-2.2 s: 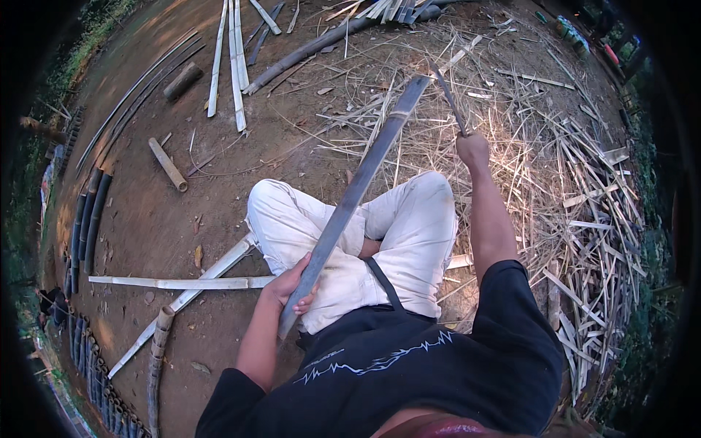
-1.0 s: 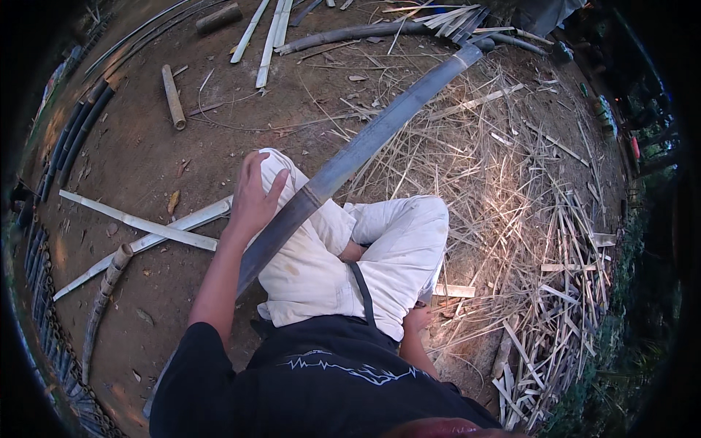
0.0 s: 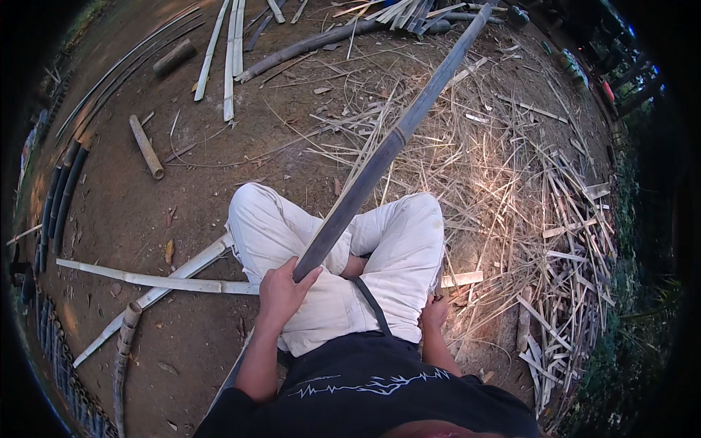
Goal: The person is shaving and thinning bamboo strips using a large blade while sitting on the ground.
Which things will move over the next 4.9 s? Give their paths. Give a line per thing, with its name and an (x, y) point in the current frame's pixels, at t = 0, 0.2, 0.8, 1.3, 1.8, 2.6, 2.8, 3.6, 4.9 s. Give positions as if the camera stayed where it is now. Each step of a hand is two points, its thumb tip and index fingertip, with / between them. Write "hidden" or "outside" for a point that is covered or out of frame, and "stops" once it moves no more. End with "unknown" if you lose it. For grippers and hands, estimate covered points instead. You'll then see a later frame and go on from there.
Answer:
long dark split bamboo strip: (378, 162) (383, 163) (369, 169) (364, 169) (357, 165) (372, 166) (370, 168) (366, 170) (378, 152)
large steel cleaver with wooden handle: (439, 285) (459, 262) (314, 243) (397, 166) (385, 151) (355, 201) (349, 219) (393, 160) (317, 250)
left hand: (319, 272)/(302, 270) (321, 271)/(311, 274) (315, 270)/(309, 276) (318, 261)/(310, 273) (316, 260)/(311, 263) (319, 268)/(312, 267) (319, 271)/(312, 268) (319, 274)/(317, 264) (314, 274)/(314, 271)
right hand: (430, 296)/(436, 300) (447, 290)/(450, 293) (352, 274)/(342, 237) (420, 198)/(424, 194) (406, 186)/(412, 181) (395, 221)/(399, 209) (394, 223)/(396, 211) (413, 196)/(419, 192) (359, 263)/(367, 244)

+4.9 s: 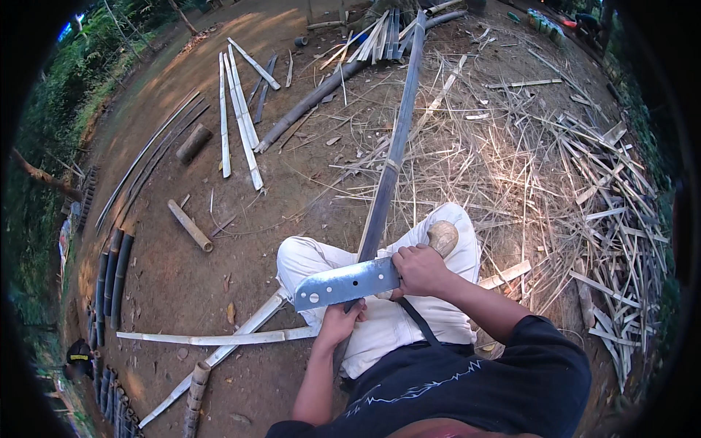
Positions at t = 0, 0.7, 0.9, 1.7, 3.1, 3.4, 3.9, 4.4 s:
long dark split bamboo strip: (389, 181) (395, 180) (399, 188) (403, 211) (389, 196) (394, 181) (417, 217) (420, 229)
large steel cleaver with wooden handle: (359, 280) (399, 202) (423, 143) (424, 186) (358, 212) (355, 228) (412, 251) (424, 261)
left hand: (362, 303)/(362, 301) (370, 301)/(366, 297) (372, 306)/(368, 302) (364, 329)/(358, 307) (369, 327)/(315, 294) (369, 295)/(348, 286) (388, 309)/(385, 292) (393, 319)/(391, 315)
right hand: (399, 283)/(402, 264) (443, 215)/(445, 207) (454, 174)/(460, 174) (461, 199)/(465, 192) (373, 258)/(381, 248) (385, 258)/(391, 248) (458, 253)/(459, 244) (469, 239)/(471, 231)

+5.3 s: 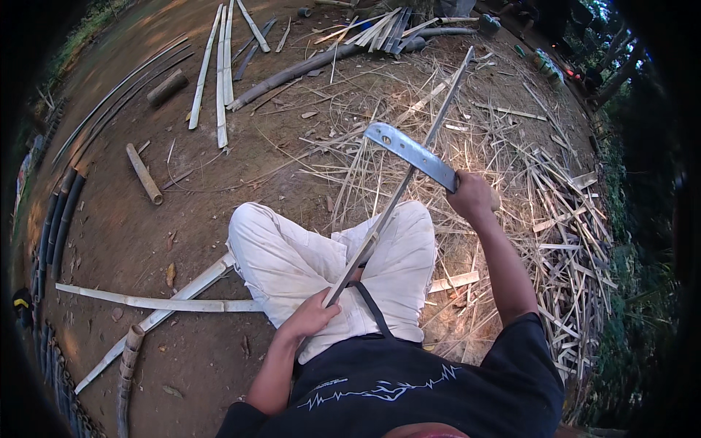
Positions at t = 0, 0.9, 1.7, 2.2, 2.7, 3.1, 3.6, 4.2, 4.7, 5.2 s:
long dark split bamboo strip: (384, 218) (392, 189) (370, 203) (355, 199) (353, 211) (351, 230) (357, 223) (356, 226) (359, 210) (351, 222)
large steel cleaver with wooden handle: (421, 159) (449, 127) (433, 113) (399, 170) (338, 280) (329, 298) (375, 248) (385, 200) (370, 239) (399, 168)
left hand: (340, 308)/(336, 304) (332, 306)/(327, 300) (321, 317)/(320, 312) (319, 316)/(316, 310) (321, 298)/(320, 284) (320, 307)/(319, 282) (333, 300)/(332, 284) (334, 305)/(336, 279) (333, 293)/(336, 269) (332, 302)/(333, 275)
right hand: (449, 190)/(455, 185) (467, 159)/(472, 158) (458, 144)/(462, 142) (423, 198)/(428, 194) (380, 299)/(385, 286) (376, 292)/(378, 283) (408, 240)/(419, 234) (412, 235)/(418, 233) (407, 240)/(414, 233) (416, 207)/(425, 205)

